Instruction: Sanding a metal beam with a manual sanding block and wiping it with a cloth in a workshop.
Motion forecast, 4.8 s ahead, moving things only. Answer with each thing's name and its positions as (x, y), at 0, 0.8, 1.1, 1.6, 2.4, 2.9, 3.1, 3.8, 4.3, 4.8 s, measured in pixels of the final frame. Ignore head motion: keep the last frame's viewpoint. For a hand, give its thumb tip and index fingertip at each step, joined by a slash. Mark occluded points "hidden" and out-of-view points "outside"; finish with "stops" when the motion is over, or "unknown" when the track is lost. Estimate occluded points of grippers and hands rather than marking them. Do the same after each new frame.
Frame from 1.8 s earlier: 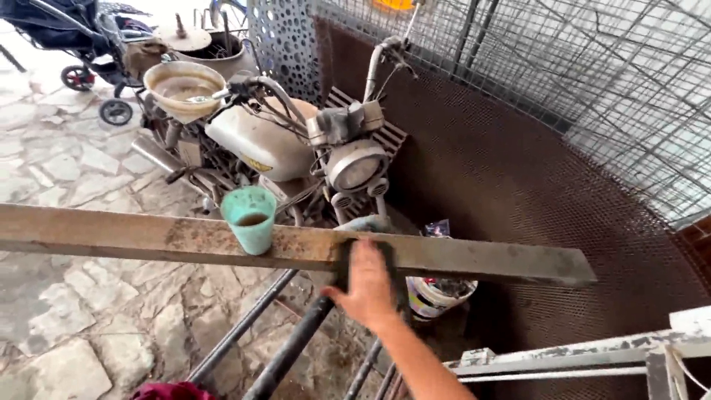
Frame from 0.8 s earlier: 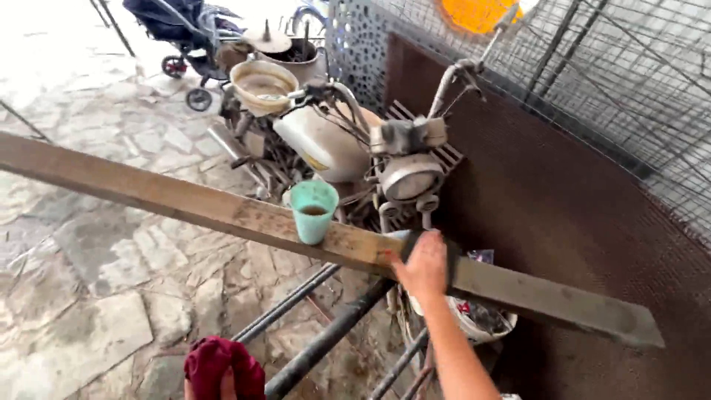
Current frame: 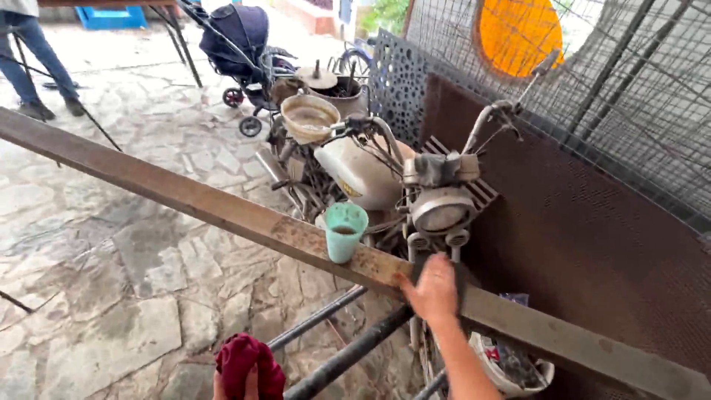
dark abrasive sanding pad: (438, 280) (412, 278) (419, 274) (407, 291) (409, 292) (440, 291) (414, 287) (428, 278) (403, 283) (425, 287)
left hand: (250, 362)/(249, 353) (253, 369)/(233, 360) (252, 369)/(234, 363) (253, 368)/(237, 359) (252, 368)/(235, 360) (253, 364)/(232, 354) (254, 363)/(236, 351) (243, 355)/(255, 363) (247, 356)/(248, 360) (257, 367)/(242, 362)
right hand: (395, 280)/(433, 258) (373, 289)/(409, 255) (376, 280)/(414, 253) (369, 303)/(404, 267) (370, 302)/(407, 270) (395, 295)/(433, 269) (369, 295)/(410, 263) (383, 276)/(424, 255) (366, 296)/(403, 261) (386, 297)/(420, 267)

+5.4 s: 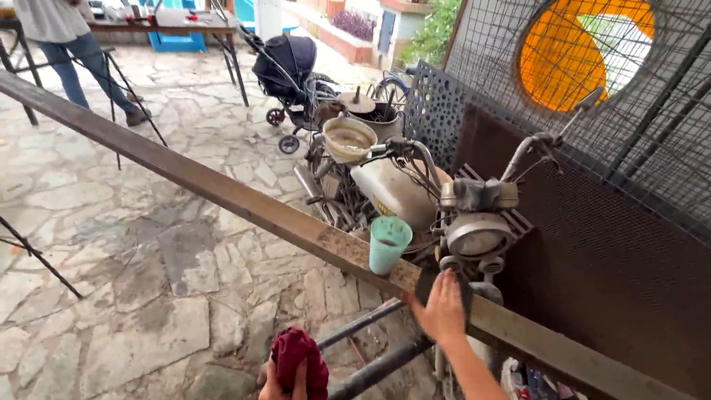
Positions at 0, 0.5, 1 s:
dark abrasive sanding pad: (443, 293) (456, 309) (483, 312)
right hand: (407, 298)/(445, 274) (418, 310)/(457, 286) (438, 303)/(478, 285)

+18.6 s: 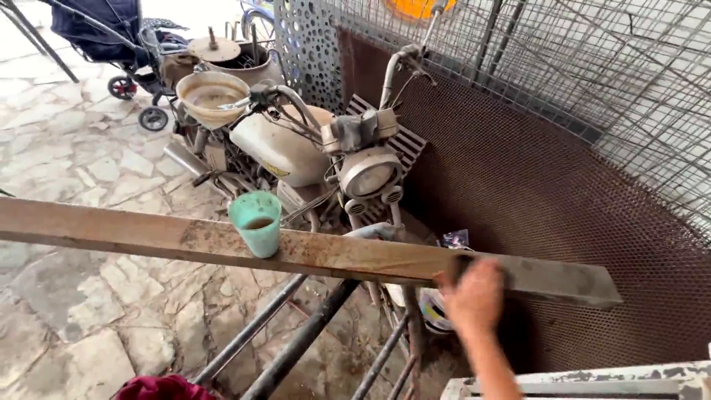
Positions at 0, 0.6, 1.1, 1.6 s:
dark abrasive sanding pad: (479, 274) (479, 273) (455, 274) (404, 269)
right hand: (438, 278)/(484, 257) (436, 262)/(482, 253) (411, 263)/(459, 247) (362, 275)/(398, 243)

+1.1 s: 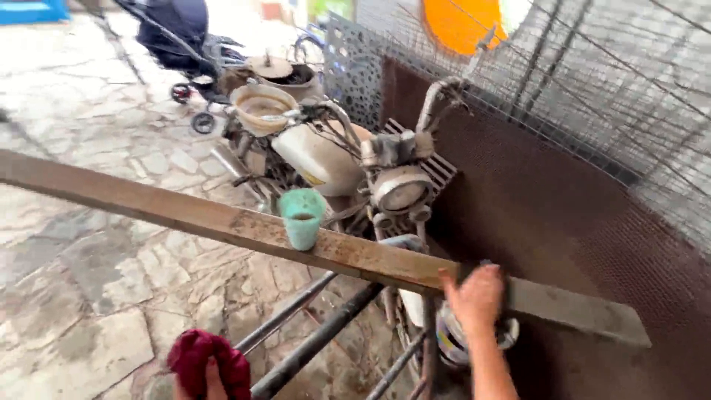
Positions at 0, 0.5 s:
dark abrasive sanding pad: (483, 290) (434, 279)
left hand: (214, 355)/(194, 338) (216, 354)/(199, 357)
right hand: (442, 273)/(490, 265) (394, 278)/(431, 254)

